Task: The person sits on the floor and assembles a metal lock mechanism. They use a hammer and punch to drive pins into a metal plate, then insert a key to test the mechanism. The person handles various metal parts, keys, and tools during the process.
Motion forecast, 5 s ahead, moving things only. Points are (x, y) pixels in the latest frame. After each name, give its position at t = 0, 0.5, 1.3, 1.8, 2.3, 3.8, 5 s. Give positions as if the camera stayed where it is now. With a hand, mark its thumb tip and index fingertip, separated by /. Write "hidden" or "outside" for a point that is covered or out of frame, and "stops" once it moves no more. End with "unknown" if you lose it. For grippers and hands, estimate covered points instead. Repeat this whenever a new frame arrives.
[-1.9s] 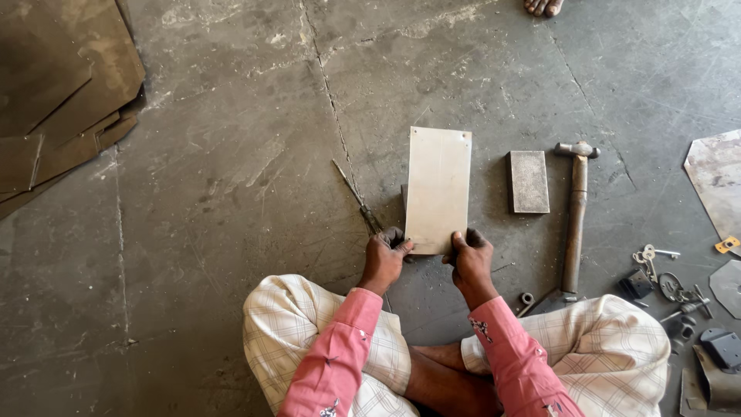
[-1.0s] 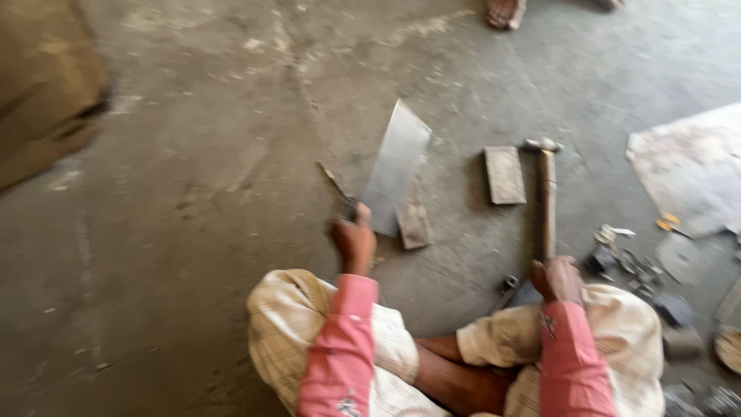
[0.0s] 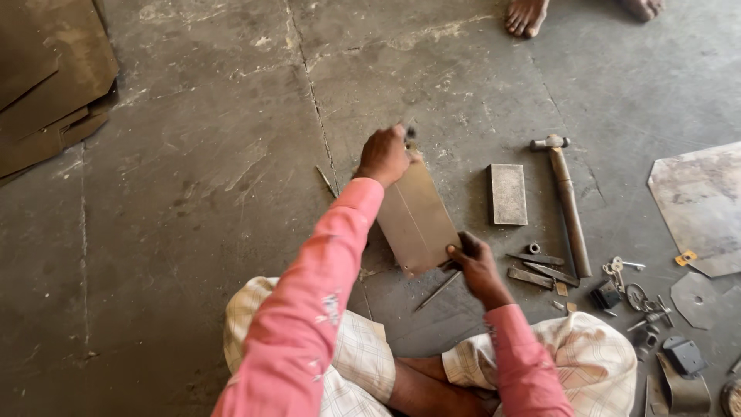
rectangular metal plate: (415, 215) (395, 207) (388, 195) (402, 210) (402, 200) (402, 200) (403, 210)
dark metal lock case: (684, 356) (684, 356) (703, 345) (630, 264) (395, 211) (405, 209) (409, 224)
left hand: (417, 156)/(408, 134) (388, 238)/(384, 233) (374, 232)/(368, 225) (365, 246)/(360, 224) (392, 251)/(388, 207) (395, 246)/(385, 207) (395, 239)/(383, 231)
right hand: (449, 248)/(445, 238) (468, 251)/(480, 244) (646, 329)/(667, 330) (587, 276)/(619, 264) (415, 246)/(417, 204) (415, 246)/(416, 212) (423, 250)/(430, 212)

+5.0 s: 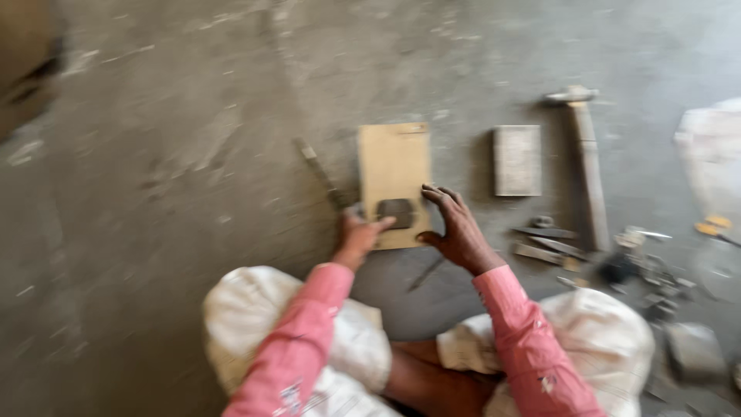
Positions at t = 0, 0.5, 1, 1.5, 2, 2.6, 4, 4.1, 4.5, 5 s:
small round dish of paste: hidden outside outside (630, 186) stops
left hand: (387, 218)/(374, 208) (385, 209)/(378, 196) (376, 211)/(370, 201) (376, 209)/(371, 200) (380, 212)/(375, 203) (384, 213)/(379, 204) (397, 211)/(381, 203) stops
right hand: (416, 235)/(421, 191) outside outside (656, 193)/(694, 173) (677, 184)/(682, 194) (666, 183)/(674, 195) (408, 205)/(414, 201) (407, 206)/(412, 202) (408, 210)/(406, 205) (409, 203)/(403, 200)

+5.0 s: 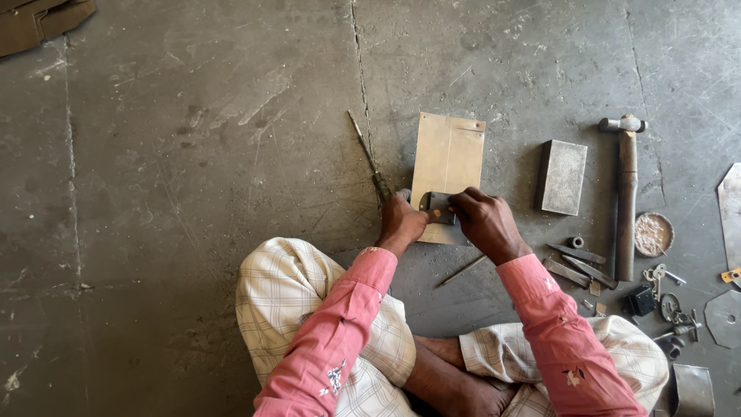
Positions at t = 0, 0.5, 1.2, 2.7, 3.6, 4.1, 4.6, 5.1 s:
left hand: (439, 213)/(421, 202) (439, 213)/(421, 202) (439, 213)/(421, 202) (439, 211)/(424, 200) (435, 206)/(427, 201) (430, 203)/(422, 205) (431, 206)/(421, 205) (443, 216)/(441, 198)
right hand: (458, 207)/(453, 203) (456, 205)/(454, 203) (452, 206)/(455, 205) (460, 203)/(474, 204) (431, 204)/(430, 202) (426, 200)/(432, 194) (424, 203)/(432, 201) (513, 227)/(519, 225)

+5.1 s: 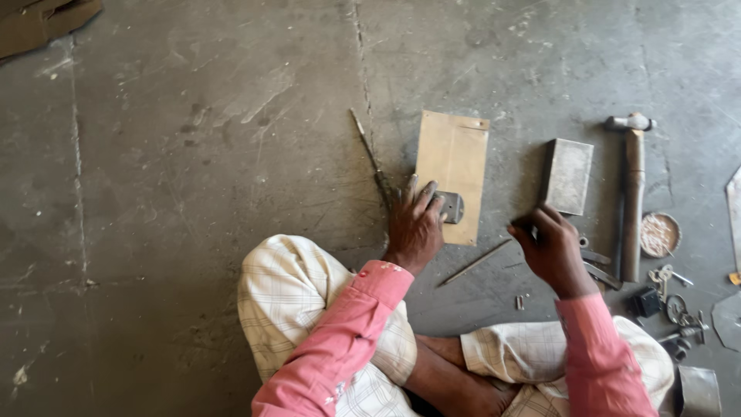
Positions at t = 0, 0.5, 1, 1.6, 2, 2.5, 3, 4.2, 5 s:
dark metal lock case: (447, 207) (431, 211) (450, 224) (471, 294) (466, 301) (472, 299) (478, 297) stops
ball-peen hammer: (633, 191) (633, 191) (633, 191) (633, 191) (633, 191) (633, 191) (633, 191) (622, 182) (577, 265)
dark pointed punch: (596, 256) (596, 256) (596, 256) (596, 256) (596, 256) (569, 249) (445, 215) (473, 175) (488, 193)
thin marking stick: hidden hidden (658, 238) (680, 251) (674, 241) (679, 249) stops
left hand: (441, 214)/(439, 197) (383, 169)/(383, 152) (445, 237)/(427, 204) (459, 309)/(468, 284) (450, 307)/(472, 288) (487, 307)/(494, 289) (452, 216)/(446, 217) (457, 193)/(458, 183) (473, 204)/(476, 194)
right hand: (510, 225)/(517, 224) (645, 245)/(638, 252) (653, 247)/(653, 249) (677, 251)/(683, 251) (660, 244)/(675, 238) (587, 253)/(591, 245) (483, 239)/(493, 211) (620, 206)/(637, 198) (574, 324)/(591, 280)

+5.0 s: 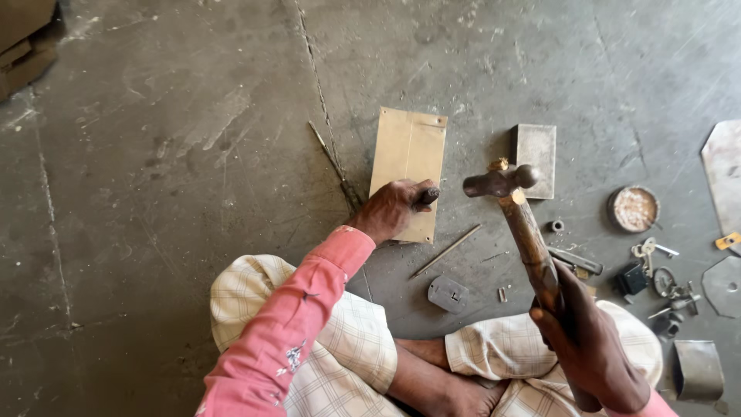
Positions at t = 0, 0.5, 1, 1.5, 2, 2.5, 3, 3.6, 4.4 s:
ball-peen hammer: (535, 255) (490, 258) (490, 205) (495, 214) (509, 255) (496, 248) (483, 308) (484, 302) (486, 323)
dark pointed punch: (428, 195) (413, 201) (371, 175) (405, 191) (407, 192) (418, 215) (382, 195) (367, 210) (346, 231)
flat steel chisel: (549, 263) (549, 263) (549, 263) (549, 263) (549, 263) (549, 263) (549, 263) (549, 263) (437, 251)
left hand: (429, 205)/(430, 194) (419, 200)/(414, 196) (384, 178)/(378, 173) (415, 199)/(410, 187) (416, 203)/(414, 186) (422, 219)/(418, 205) (391, 190)/(387, 187) (347, 225)/(339, 217) (436, 258)/(447, 254)
right hand: (540, 315)/(553, 268) (498, 298)/(513, 272) (459, 233)/(474, 227) (470, 244)/(482, 237) (496, 291)/(505, 286) (515, 317)/(524, 318) (487, 258)/(495, 245) (483, 229)/(487, 217) (450, 255)/(466, 229)

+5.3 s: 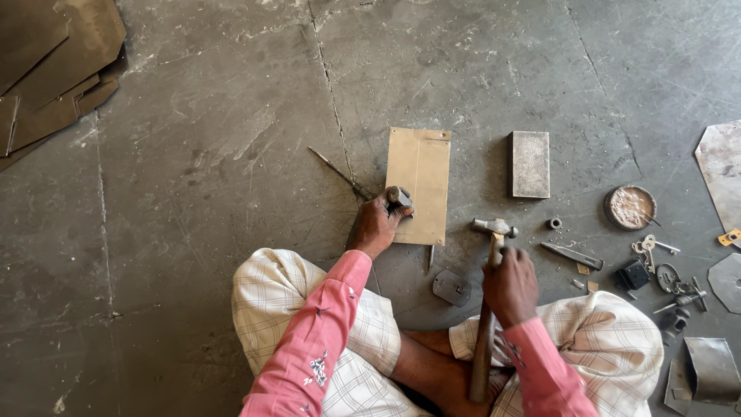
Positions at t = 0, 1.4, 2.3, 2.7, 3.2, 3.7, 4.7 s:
ball-peen hammer: (491, 299) (647, 307) (474, 235) (460, 248) (525, 253) (513, 264) (643, 316)
flat steel chisel: (397, 198) (407, 203) (408, 209) (404, 212) (395, 193) (400, 198) (413, 208)
left hand: (411, 208)/(405, 200) (416, 213)/(410, 203) (421, 215)/(410, 201) (415, 221)/(406, 207) (411, 202)/(403, 196) (416, 207)/(405, 198) (422, 219)/(411, 203)
right hand: (485, 264)/(502, 251) (550, 305)/(563, 287) (487, 269)/(497, 263) (472, 277)/(476, 266) (509, 286)/(527, 279) (504, 296)/(519, 284) (497, 267)/(502, 263)

